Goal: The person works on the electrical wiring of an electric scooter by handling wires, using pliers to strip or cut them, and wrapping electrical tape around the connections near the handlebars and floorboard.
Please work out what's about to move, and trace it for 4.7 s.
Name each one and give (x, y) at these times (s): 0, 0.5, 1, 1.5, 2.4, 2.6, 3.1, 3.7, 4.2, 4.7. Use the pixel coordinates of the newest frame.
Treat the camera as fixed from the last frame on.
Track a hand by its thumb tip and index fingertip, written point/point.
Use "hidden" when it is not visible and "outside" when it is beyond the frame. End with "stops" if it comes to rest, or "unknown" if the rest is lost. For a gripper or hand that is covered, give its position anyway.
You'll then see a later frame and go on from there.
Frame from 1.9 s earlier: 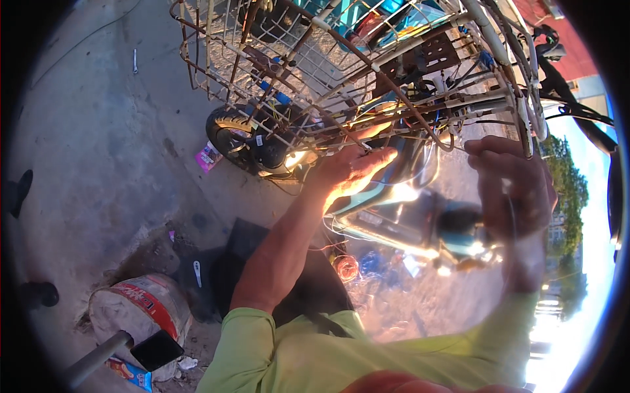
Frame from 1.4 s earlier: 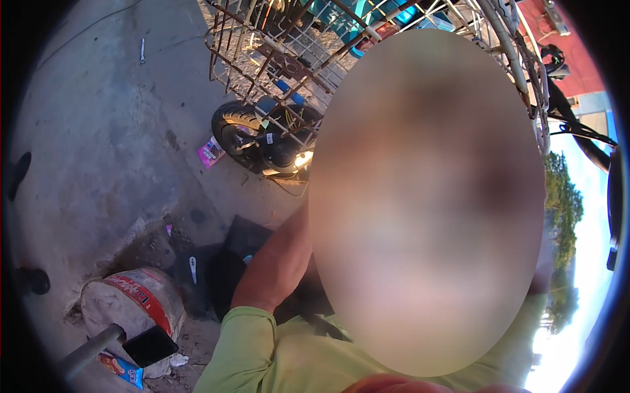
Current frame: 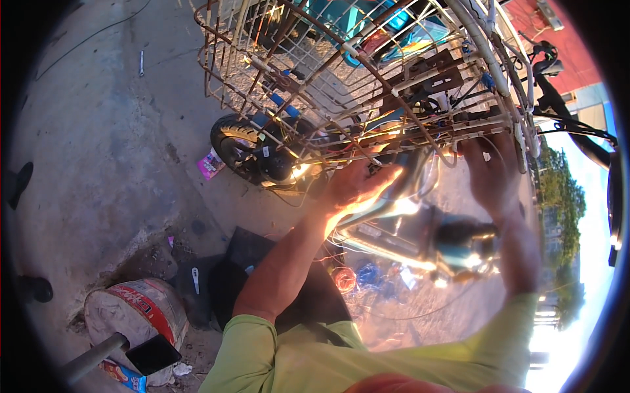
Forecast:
long thin gray wire: (492, 270) (494, 266) (481, 231) (476, 235) (495, 228) (502, 230) (452, 202) (360, 302) (366, 269) (341, 270)
left hand: (395, 169)/(391, 138) (390, 167)/(397, 149) (395, 168)/(403, 146) (390, 170)/(397, 148) (393, 166)/(399, 149) (390, 167)/(396, 156) (352, 242)/(362, 240) (280, 290)/(285, 291) (286, 279)/(291, 277) (301, 268)/(297, 267)
right hand: (464, 143)/(468, 124) (476, 149)/(484, 136) (466, 156)/(468, 150) (470, 160)/(472, 150) (470, 180)/(479, 174) (468, 185)/(479, 179) (464, 196)/(459, 196) (403, 296)/(400, 292) (419, 270)/(417, 262) (336, 277)/(335, 268)

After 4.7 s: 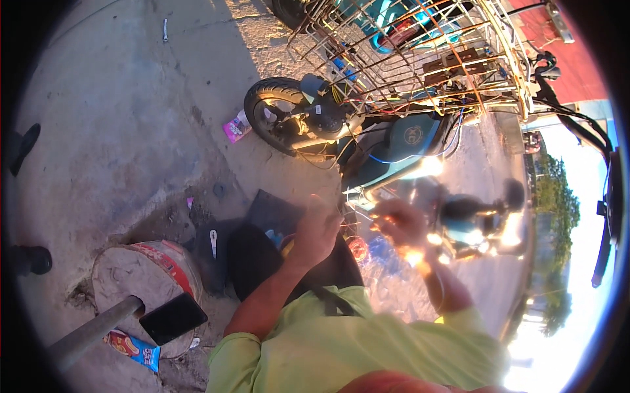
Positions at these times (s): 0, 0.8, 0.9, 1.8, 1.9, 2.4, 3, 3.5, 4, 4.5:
long thin gray wire: (379, 218) (408, 187) (410, 185) (461, 174) (467, 172) (537, 168) (539, 165) (536, 163) (531, 154) (514, 158)
left hand: (338, 219)/(334, 218) (347, 210)/(348, 207) (352, 220)/(353, 221) (343, 183)/(344, 177) (354, 181)/(355, 169) (404, 159)/(404, 138) (426, 150)/(417, 116) (429, 147)/(426, 118) (422, 145)/(420, 120) (420, 144)/(420, 119)
right hand: (378, 221)/(377, 213) (401, 189)/(399, 183) (403, 190)/(401, 186) (432, 179)/(429, 176) (454, 170)/(451, 167) (524, 157)/(523, 150) (506, 129)/(508, 123) (505, 123)/(505, 116) (499, 117)/(499, 101) (487, 123)/(492, 104)

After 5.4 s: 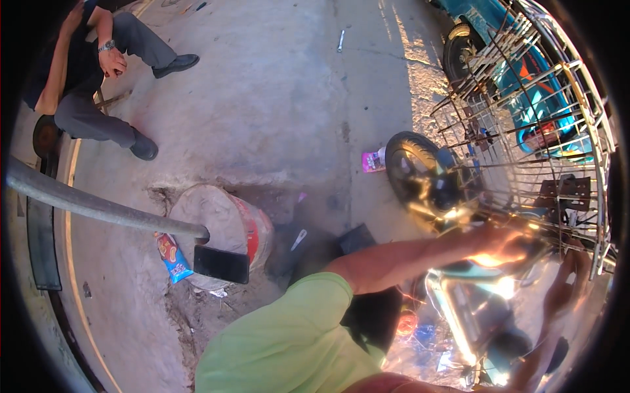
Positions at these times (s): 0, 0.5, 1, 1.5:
left hand: (523, 261)/(532, 231) (498, 268)/(515, 251) unknown
right hand: (572, 259)/(576, 247) (568, 253)/(571, 240) (571, 242)/(576, 233) (569, 239)/(573, 232)

